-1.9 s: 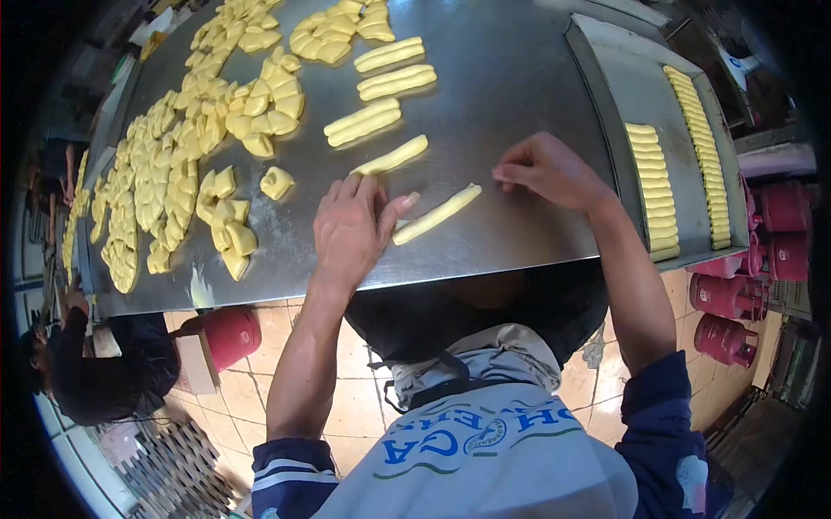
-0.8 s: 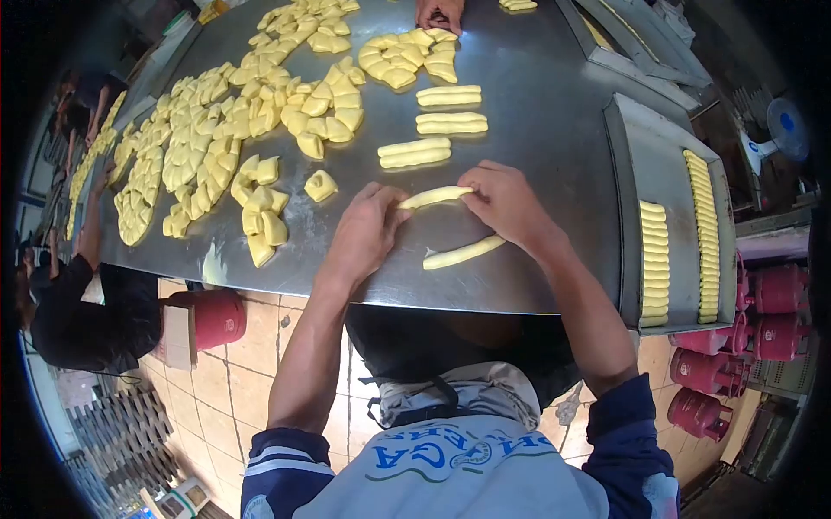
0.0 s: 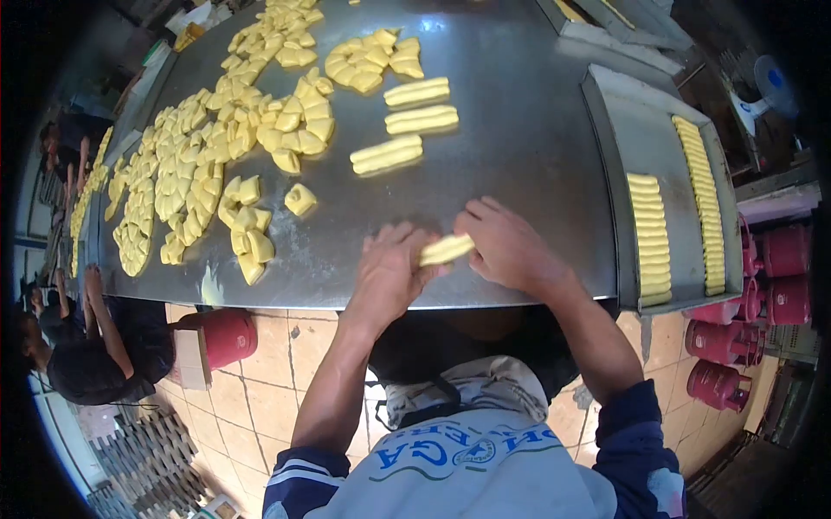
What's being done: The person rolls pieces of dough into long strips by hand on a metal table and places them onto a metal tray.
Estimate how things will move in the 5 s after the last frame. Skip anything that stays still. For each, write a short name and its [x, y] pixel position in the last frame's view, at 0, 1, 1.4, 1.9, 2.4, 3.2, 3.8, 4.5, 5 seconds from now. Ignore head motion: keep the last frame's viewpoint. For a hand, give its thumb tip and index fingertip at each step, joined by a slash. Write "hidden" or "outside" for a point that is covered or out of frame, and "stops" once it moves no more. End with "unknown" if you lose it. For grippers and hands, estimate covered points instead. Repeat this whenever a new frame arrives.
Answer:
long yellow dough strip: [448, 254] [356, 123] [351, 136] stops
long yellow dough strip: [444, 244] [348, 116] [344, 129] stops
yellow dough piece: [406, 67] [406, 67] [406, 67] [416, 34] [445, 196] [428, 213] [425, 231] [427, 226] [437, 251]
yellow dough piece: [406, 54] [404, 56] [404, 56] [459, 35] [534, 151] [515, 114] stops
left hand: [444, 268]/[433, 230] [362, 238]/[353, 226] [359, 237]/[353, 229] [356, 235]/[351, 229] [414, 191]/[440, 182] [398, 202]/[413, 189] [380, 208]/[420, 201] [393, 213]/[425, 206] [435, 240]/[432, 227]
right hand: [475, 245]/[462, 226] [359, 81]/[357, 77] [406, 41]/[404, 42] [450, 22]/[446, 14] [554, 124]/[544, 109] [457, 205]/[453, 191] [442, 216]/[431, 209] [440, 230]/[435, 203] [436, 238]/[437, 217]

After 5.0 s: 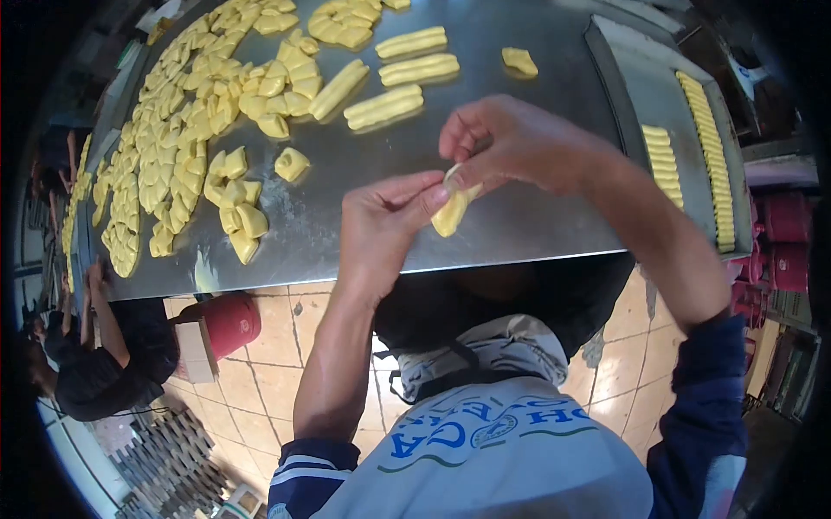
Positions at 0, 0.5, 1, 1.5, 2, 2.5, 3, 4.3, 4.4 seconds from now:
yellow dough piece: [453, 204] [454, 211] [451, 215] [451, 214] [450, 206] [445, 206] [440, 200] [404, 155] [404, 155]
yellow dough piece: [519, 61] [519, 61] [519, 61] [519, 61] [519, 61] [519, 61] [519, 61] [511, 65] [488, 86]
left hand: [451, 190]/[444, 177] [428, 224]/[390, 193] [438, 217]/[386, 198] [426, 214]/[379, 206] [426, 215]/[377, 202] [423, 208]/[378, 195] [426, 196]/[384, 190] [346, 164]/[337, 149] [377, 159]/[375, 145]
right hand: [453, 188]/[450, 165] [489, 209]/[495, 134] [457, 213]/[468, 137] [468, 197]/[486, 119] [473, 192]/[493, 127] [464, 185]/[483, 117] [446, 187]/[462, 126] [508, 59]/[516, 53] [492, 79]/[500, 59]

